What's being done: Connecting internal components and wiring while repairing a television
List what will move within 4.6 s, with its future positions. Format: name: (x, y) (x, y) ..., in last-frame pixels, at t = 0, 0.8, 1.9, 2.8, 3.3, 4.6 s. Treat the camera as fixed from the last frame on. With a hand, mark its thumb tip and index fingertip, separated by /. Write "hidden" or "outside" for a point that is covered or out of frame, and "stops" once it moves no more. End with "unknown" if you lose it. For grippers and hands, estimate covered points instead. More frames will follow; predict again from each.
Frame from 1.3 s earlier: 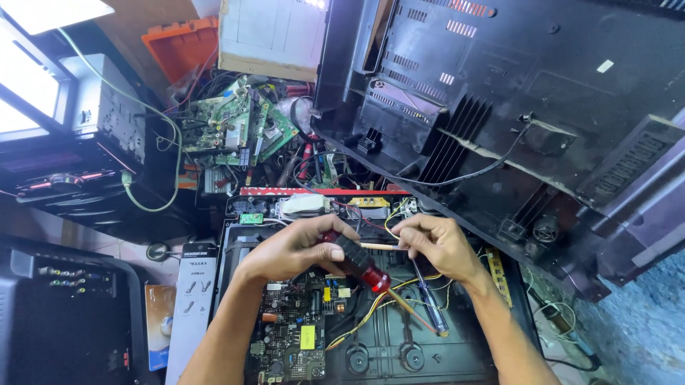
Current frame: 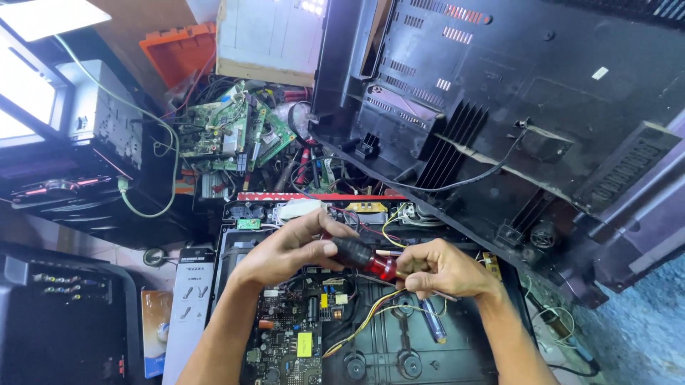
red and black screwdriver: (383, 266) (403, 317) (404, 323) stops
thin wooden-handled brush: (380, 252) (369, 252) (359, 249) stops
left hand: (334, 246)/(344, 238) (335, 258)/(346, 243) (323, 221)/(327, 205) (312, 203)/(313, 194) (304, 208)/(308, 203) (308, 209)/(314, 201)
right hand: (399, 287)/(388, 274) (408, 308)/(406, 310) (413, 315)/(408, 305) (412, 252)/(395, 251) (426, 229)/(411, 227) (439, 236)/(416, 233)

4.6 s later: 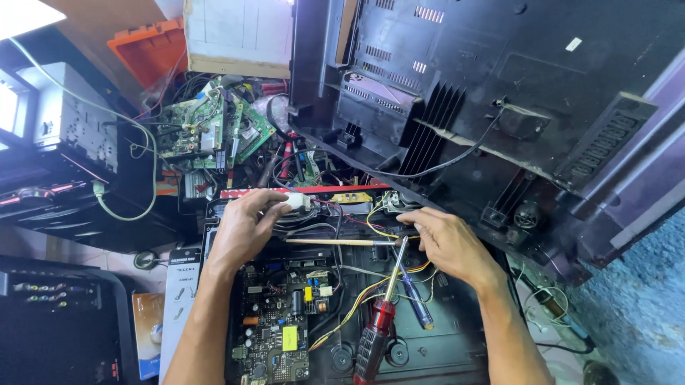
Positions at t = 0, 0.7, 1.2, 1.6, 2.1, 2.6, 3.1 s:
left hand: (286, 205)/(291, 197) (280, 201)/(284, 195) (277, 201)/(281, 195) (278, 202)/(282, 196) (275, 201)/(280, 194) (329, 251)/(331, 241) (349, 284)/(346, 255)
right hand: (419, 225)/(397, 223) (443, 200)/(421, 198) (441, 200)/(422, 196) (443, 200)/(423, 197) (438, 198)/(419, 195) (404, 259)/(388, 256) (394, 262)/(385, 255)

